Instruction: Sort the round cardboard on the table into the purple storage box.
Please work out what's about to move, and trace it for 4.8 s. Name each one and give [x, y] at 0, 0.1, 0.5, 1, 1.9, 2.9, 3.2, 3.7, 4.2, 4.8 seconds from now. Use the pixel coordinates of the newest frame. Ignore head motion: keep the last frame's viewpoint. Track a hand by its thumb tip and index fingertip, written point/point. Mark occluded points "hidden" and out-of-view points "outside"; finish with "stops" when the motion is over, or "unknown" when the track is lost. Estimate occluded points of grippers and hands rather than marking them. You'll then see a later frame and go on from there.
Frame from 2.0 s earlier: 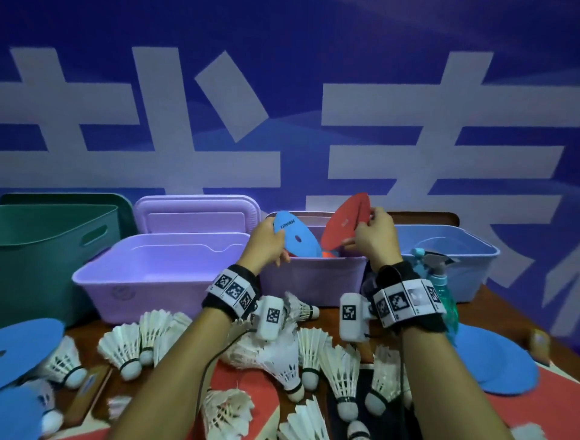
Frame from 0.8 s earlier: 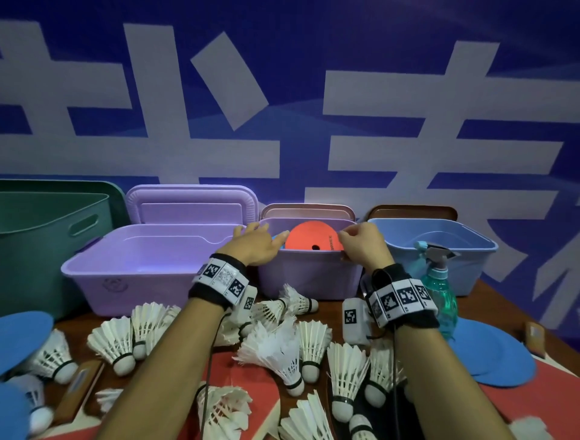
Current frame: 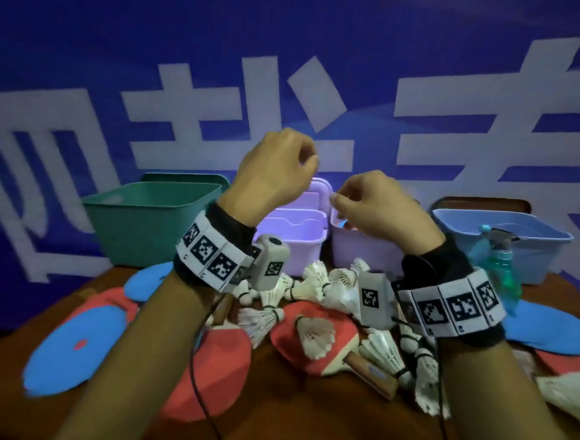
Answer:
blue cardboard disc: [76, 348] [76, 348] [76, 348] [59, 342] [266, 224] [364, 210] hidden hidden hidden hidden
blue cardboard disc: [172, 328] [172, 328] [172, 328] [170, 333] [317, 216] [388, 211] [381, 228] [377, 210] [380, 232] [372, 228]
left hand: [313, 157]/[312, 168] [263, 183]/[263, 194] [149, 313]/[123, 305] [110, 335]/[88, 342] [248, 193]/[255, 184] [352, 221]/[349, 211] [360, 222]/[369, 221] [374, 222]/[369, 230] [373, 222]/[370, 228] [380, 212]/[360, 228]
right hand: [333, 193]/[337, 208] [288, 219]/[296, 234] [173, 326]/[184, 323] [179, 336]/[186, 321] [348, 194]/[352, 186] [402, 222]/[404, 207] [396, 217]/[395, 217] [400, 215]/[391, 215] [401, 223]/[403, 239] [394, 219]/[401, 236]

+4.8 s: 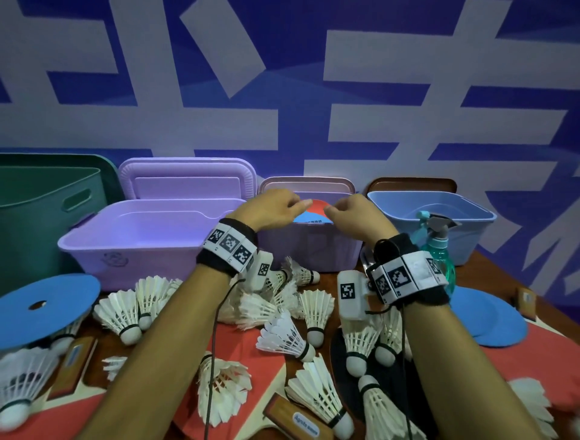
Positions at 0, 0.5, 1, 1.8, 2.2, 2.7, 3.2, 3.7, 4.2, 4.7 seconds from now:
red cardboard disc: outside outside outside outside outside [258, 192] [297, 204] [296, 215] hidden hidden
blue cardboard disc: [40, 307] [40, 307] [57, 296] [49, 273] [97, 193] [314, 167] [352, 175] [342, 191] [302, 211] [300, 215]
left hand: [312, 199]/[291, 219] [233, 109]/[237, 116] outside outside outside [261, 173]/[246, 162] [291, 200]/[287, 203] [285, 206]/[276, 215] [285, 214]/[272, 210] [294, 215]/[279, 222]
right hand: [328, 207]/[337, 227] [217, 212]/[234, 223] outside/[8, 307] outside/[13, 311] [63, 197]/[79, 195] [336, 193]/[350, 164] [375, 192]/[373, 165] [356, 200]/[356, 175] [324, 216]/[325, 218] [315, 208]/[328, 221]

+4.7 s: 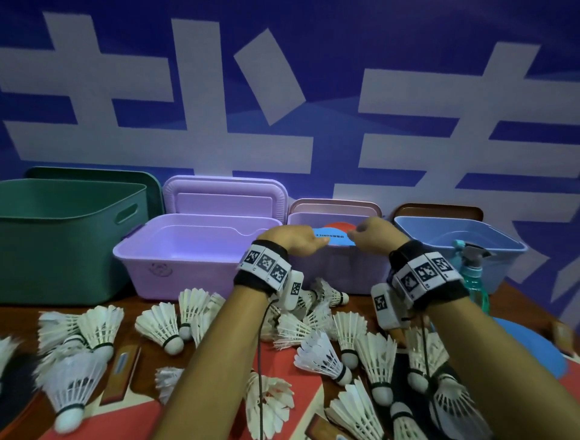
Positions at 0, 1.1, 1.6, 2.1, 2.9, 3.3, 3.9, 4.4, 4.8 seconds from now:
blue cardboard disc: [332, 237] [354, 242] [354, 242] [354, 242] [354, 242] [354, 242] [354, 242] [354, 242] hidden
blue cardboard disc: [521, 342] [521, 342] [514, 331] [507, 322] outside [563, 215] [544, 197] [537, 203] [496, 195]
blue cardboard disc: [550, 359] [550, 359] [550, 359] [550, 359] [572, 374] outside [532, 334] [483, 307] [380, 228]
left hand: [327, 237]/[310, 242] [500, 371]/[492, 346] [471, 350]/[489, 345] [479, 353]/[480, 335] [518, 377]/[481, 329] [501, 359]/[497, 350] [461, 298]/[445, 307] [423, 253]/[410, 270] [331, 197]/[341, 213]

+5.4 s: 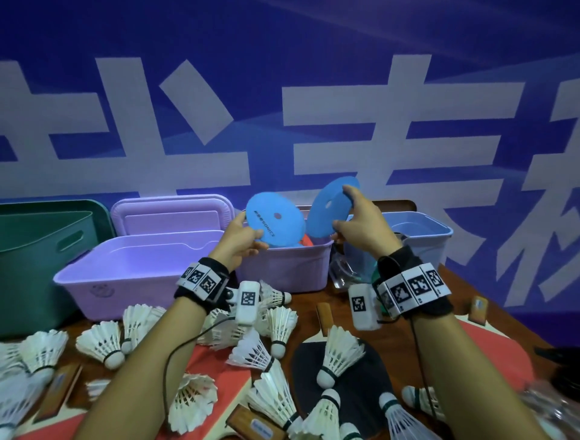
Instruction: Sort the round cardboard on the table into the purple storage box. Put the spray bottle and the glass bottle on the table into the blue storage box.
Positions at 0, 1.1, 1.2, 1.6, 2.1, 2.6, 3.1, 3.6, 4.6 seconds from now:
blue cardboard disc: [330, 207] [320, 230] [316, 231] [270, 211] [277, 243] stops
blue cardboard disc: [275, 219] [272, 241] [271, 241] [270, 243] hidden hidden hidden hidden hidden
green spray bottle: [391, 267] [391, 267] [391, 267] [391, 267] [391, 267] [391, 267] [391, 267] [400, 295] [413, 320]
clear bottle with black sprayer: [555, 404] [555, 404] [555, 404] [555, 404] [555, 404] [555, 404] [555, 404] outside outside
left hand: [258, 234]/[258, 216] [267, 243]/[263, 255] [266, 244]/[266, 255] [252, 240]/[251, 253] [245, 230]/[246, 241] [319, 210]/[320, 220] [416, 241]/[404, 220] [413, 247]/[391, 228] [406, 266]/[390, 270]
right hand: [338, 223]/[347, 185] [318, 237]/[321, 232] [315, 237]/[314, 234] [277, 217]/[278, 201] [289, 244]/[295, 234] [401, 240]/[421, 246] [559, 345]/[579, 332] [541, 359]/[555, 363] [562, 237]/[551, 252]

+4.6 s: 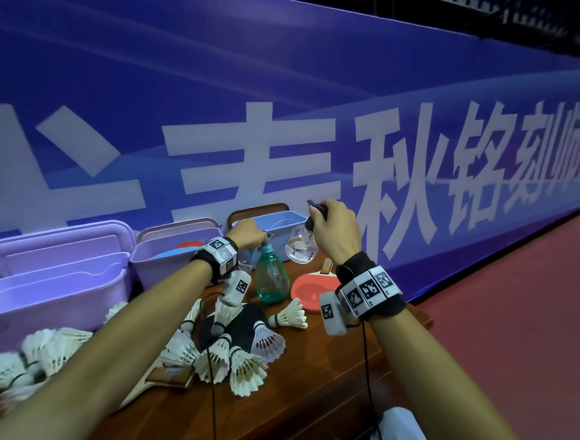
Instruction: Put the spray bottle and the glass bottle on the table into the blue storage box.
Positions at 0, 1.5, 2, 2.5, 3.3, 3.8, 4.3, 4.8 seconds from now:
green spray bottle: [271, 274] [266, 221] [270, 225] hidden hidden hidden hidden hidden
clear bottle with black sprayer: [303, 241] [276, 201] [276, 209] [275, 215] [274, 228] [274, 229] hidden hidden
left hand: [267, 243]/[259, 248] [252, 217]/[255, 214] [264, 223]/[265, 227] [261, 231]/[260, 234] [260, 232]/[258, 238] [231, 229]/[230, 231] [247, 256]/[234, 251] [229, 262]/[234, 252]
right hand: [314, 205]/[316, 214] [287, 184]/[288, 188] [285, 194]/[286, 197] [287, 197]/[288, 200] [282, 226]/[282, 226] [281, 221]/[279, 222] [266, 213]/[264, 218] [266, 228]/[271, 231]

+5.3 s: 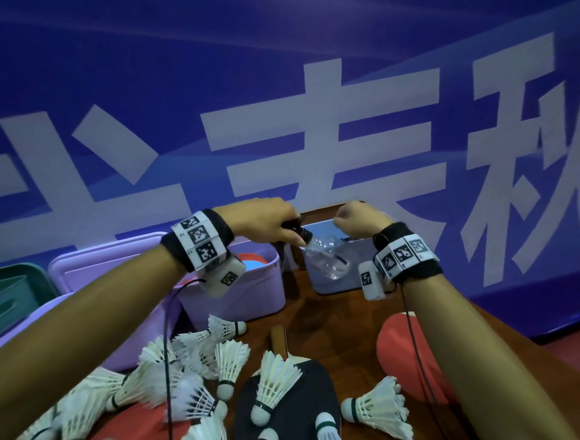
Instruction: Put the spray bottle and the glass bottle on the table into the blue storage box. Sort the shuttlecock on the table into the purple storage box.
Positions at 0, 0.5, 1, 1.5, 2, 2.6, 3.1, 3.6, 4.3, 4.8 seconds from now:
clear bottle with black sprayer: [324, 256] [334, 175] [332, 194] [329, 233] [333, 236] [331, 236] [326, 238] [320, 241] stops
white feather shuttlecock: hidden hidden hidden hidden hidden hidden outside outside [219, 424] [82, 307]
white plastic shuttlecock: [326, 427] [326, 427] [326, 427] [326, 427] [326, 427] [326, 427] [326, 427] [326, 427] [305, 382] [99, 299]
left hand: [306, 241]/[285, 234] [317, 191]/[308, 200] [320, 214]/[309, 192] [314, 238]/[321, 233] [317, 239]/[318, 245] [322, 236]/[322, 223] [290, 239]/[289, 236] outside/[232, 406] outside/[209, 405] [79, 321]/[68, 305]
right hand: [338, 220]/[348, 232] [327, 176]/[317, 202] [360, 218]/[350, 211] [333, 231]/[339, 238] [341, 225]/[354, 242] [343, 229]/[349, 236] [304, 266]/[309, 258] outside/[270, 399] [299, 414]/[281, 375] [66, 322]/[95, 285]

